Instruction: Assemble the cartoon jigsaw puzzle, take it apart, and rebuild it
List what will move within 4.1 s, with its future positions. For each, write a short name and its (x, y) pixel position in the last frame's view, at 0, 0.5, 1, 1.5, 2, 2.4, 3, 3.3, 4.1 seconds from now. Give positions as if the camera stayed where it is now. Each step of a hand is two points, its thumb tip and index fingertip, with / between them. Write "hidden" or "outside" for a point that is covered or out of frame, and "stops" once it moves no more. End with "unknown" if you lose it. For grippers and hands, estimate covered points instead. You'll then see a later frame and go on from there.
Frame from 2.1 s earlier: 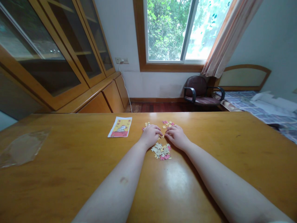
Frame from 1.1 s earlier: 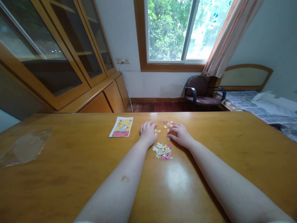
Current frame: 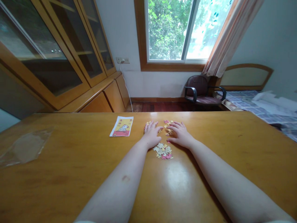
left hand: (158, 138)/(163, 128) (157, 133)/(163, 135) (156, 132)/(160, 133) (154, 130)/(158, 129) (153, 130)/(158, 129) (155, 131)/(160, 129) (157, 133)/(163, 135) stops
right hand: (167, 140)/(166, 130) (167, 138)/(164, 138) (170, 131)/(169, 132) (167, 136)/(163, 133) (162, 147)/(160, 145) (164, 136)/(165, 138) (168, 138)/(166, 139) (168, 136)/(164, 137) (164, 139)/(161, 139)

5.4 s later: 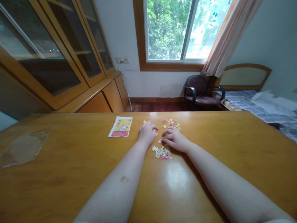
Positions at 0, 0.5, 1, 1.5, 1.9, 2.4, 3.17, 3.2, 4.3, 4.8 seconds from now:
right hand: (164, 141)/(163, 143) (164, 139)/(165, 145) (164, 139)/(164, 144) (168, 131)/(167, 134) (164, 139)/(162, 144) (164, 139)/(162, 145) (163, 141)/(159, 142) (163, 142)/(159, 143) (160, 146)/(161, 146) (163, 139)/(162, 140)

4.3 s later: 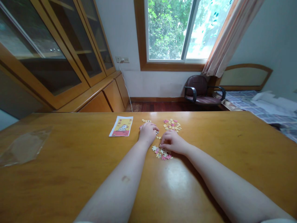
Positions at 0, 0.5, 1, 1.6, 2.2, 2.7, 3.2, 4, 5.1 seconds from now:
left hand: (154, 130)/(159, 132) (155, 132)/(160, 130) (158, 132)/(154, 124) (155, 129)/(151, 122) (155, 128)/(152, 122) (160, 133)/(158, 126) (156, 132)/(158, 126) (158, 134)/(159, 126) (161, 134)/(159, 127)
right hand: (161, 146)/(162, 146) (164, 139)/(162, 139) (162, 146)/(165, 143) (162, 149)/(164, 148) (164, 143)/(166, 143) (162, 146)/(159, 144) (163, 144)/(163, 142) (169, 149)/(167, 144) (165, 141)/(163, 142)

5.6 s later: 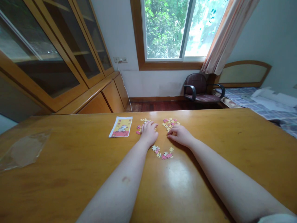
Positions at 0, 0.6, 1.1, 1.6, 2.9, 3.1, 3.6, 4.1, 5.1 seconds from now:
left hand: (155, 133)/(157, 126) (157, 133)/(163, 135) (158, 135)/(165, 137) (159, 135)/(164, 138) (153, 130)/(159, 129) stops
right hand: (168, 137)/(168, 137) (166, 134)/(171, 140) (161, 149)/(160, 151) (160, 150)/(159, 149) (167, 149)/(164, 147) (165, 143)/(165, 144) (168, 140)/(163, 140) (165, 149)/(164, 150) (169, 157)/(166, 153)

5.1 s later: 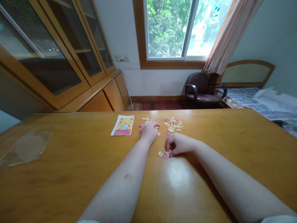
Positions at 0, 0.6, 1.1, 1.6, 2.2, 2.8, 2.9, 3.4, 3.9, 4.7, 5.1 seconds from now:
left hand: (154, 129)/(160, 127) (155, 128)/(160, 127) (155, 128)/(160, 127) (154, 128)/(160, 127) (154, 128)/(160, 127) (154, 128)/(160, 126) (154, 128)/(159, 126) (158, 130)/(158, 123) (156, 128)/(148, 120) (156, 125)/(148, 118) (158, 128)/(157, 120)
right hand: (170, 156)/(168, 152) (169, 144)/(169, 144) (169, 137)/(168, 135) (170, 136)/(169, 137) (167, 148)/(168, 147) (164, 153)/(164, 154) (162, 159)/(161, 160) (162, 143)/(161, 135) (169, 131)/(174, 122) (173, 122)/(178, 118) (167, 121)/(168, 114)

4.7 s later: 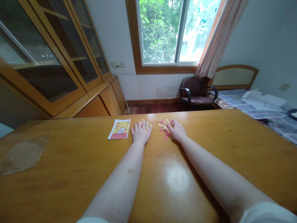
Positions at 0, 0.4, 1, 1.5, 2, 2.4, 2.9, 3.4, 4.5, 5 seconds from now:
pile of yellow and pink puzzle pieces: (168, 129) (167, 129) (163, 139) (160, 145) (160, 146) (159, 146) (159, 146) (159, 146) (162, 146) (162, 146)
pile of white, yellow and pink puzzle pieces: (144, 126) (143, 127) (145, 126) (147, 125) (151, 122) (153, 122) (157, 123) stops
left hand: (151, 128)/(144, 122) (154, 130)/(153, 123) (151, 128)/(146, 122) (155, 127)/(148, 119) (158, 126)/(156, 119) (159, 125)/(155, 115) (160, 126)/(160, 120) (149, 117)/(152, 114) (148, 141)/(154, 142) (153, 142)/(155, 135)
right hand: (167, 124)/(172, 120) (162, 123)/(163, 117) (158, 142)/(156, 131) (155, 150)/(154, 135) stops

